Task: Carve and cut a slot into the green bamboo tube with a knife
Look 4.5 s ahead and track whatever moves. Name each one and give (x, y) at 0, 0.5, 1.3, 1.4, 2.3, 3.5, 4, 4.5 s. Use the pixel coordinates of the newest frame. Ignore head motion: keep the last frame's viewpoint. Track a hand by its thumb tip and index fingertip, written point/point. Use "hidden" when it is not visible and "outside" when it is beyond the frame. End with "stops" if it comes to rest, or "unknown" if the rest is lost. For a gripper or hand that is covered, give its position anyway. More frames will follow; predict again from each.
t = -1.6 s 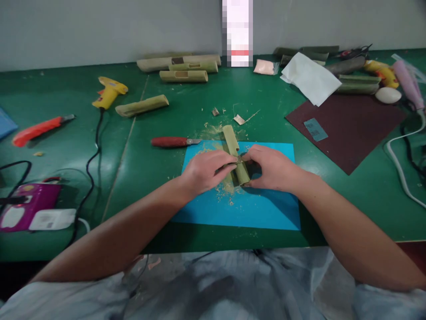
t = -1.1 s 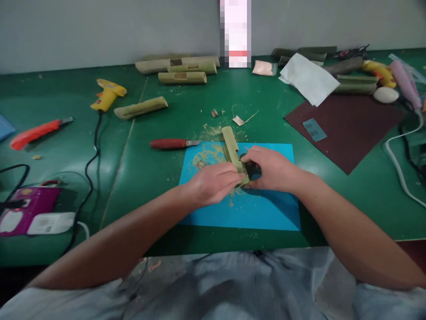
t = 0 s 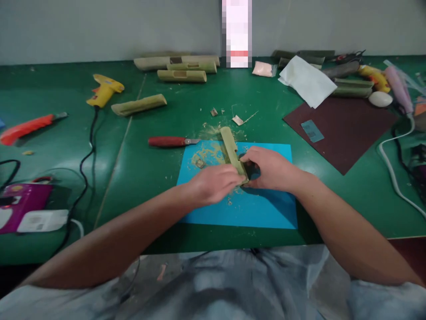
small piece of sandpaper: (244, 179) (243, 182) (242, 178) (237, 160) (237, 164) (243, 180) (241, 178) (242, 175)

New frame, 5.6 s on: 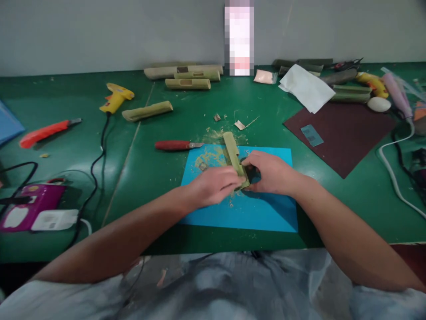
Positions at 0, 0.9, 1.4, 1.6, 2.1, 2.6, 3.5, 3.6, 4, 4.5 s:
small piece of sandpaper: (243, 180) (245, 183) (245, 185) (240, 166) (238, 161) (244, 183) (236, 159) (239, 167) (239, 163) (238, 163)

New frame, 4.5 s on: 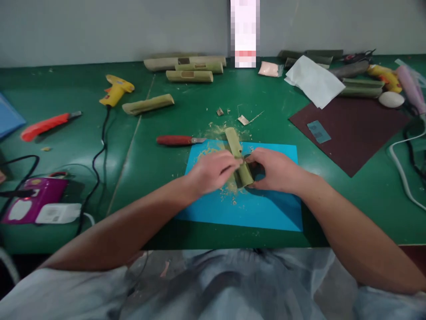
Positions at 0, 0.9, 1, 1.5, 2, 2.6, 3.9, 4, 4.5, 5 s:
small piece of sandpaper: (240, 162) (243, 172) (242, 165) (245, 176) (243, 172) (246, 179) (248, 179) (243, 162) (246, 177) (248, 184)

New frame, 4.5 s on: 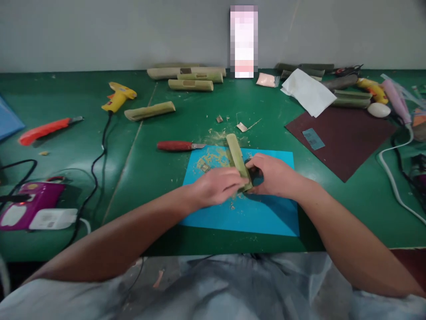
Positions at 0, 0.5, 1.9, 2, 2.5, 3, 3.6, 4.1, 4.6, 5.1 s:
small piece of sandpaper: (246, 181) (248, 187) (244, 179) (241, 163) (243, 170) (247, 185) (240, 166) (243, 179) (246, 185) (241, 174)

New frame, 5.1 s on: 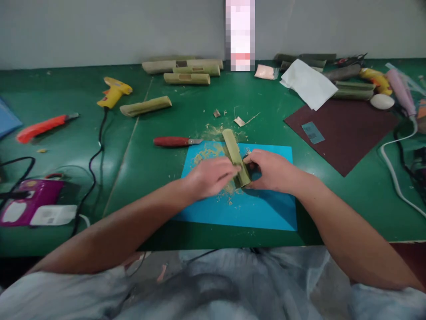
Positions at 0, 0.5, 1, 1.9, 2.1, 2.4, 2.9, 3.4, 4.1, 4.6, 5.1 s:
small piece of sandpaper: (238, 169) (236, 159) (234, 159) (236, 161) (235, 156) (235, 158) (243, 180) (245, 184) (236, 158) (236, 162) (238, 168)
left hand: (235, 174)/(240, 173) (235, 172)/(240, 171) (234, 173)/(239, 173) (236, 174)/(240, 175) (235, 169)/(239, 169) (235, 172)/(239, 172) (237, 176)/(241, 175) (238, 182)/(244, 182) (235, 172)/(239, 171) (234, 174)/(240, 171) unknown

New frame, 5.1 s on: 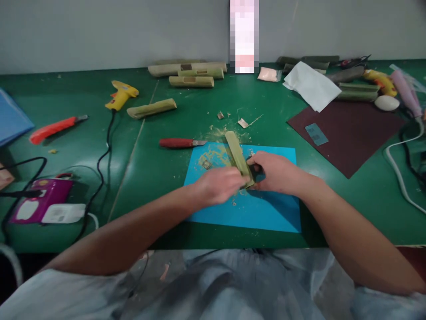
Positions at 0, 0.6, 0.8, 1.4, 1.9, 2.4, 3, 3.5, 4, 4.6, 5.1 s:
small piece of sandpaper: (243, 169) (246, 176) (243, 173) (247, 180) (242, 166) (240, 162) (239, 156) (238, 153) (239, 162) (237, 153) (242, 165)

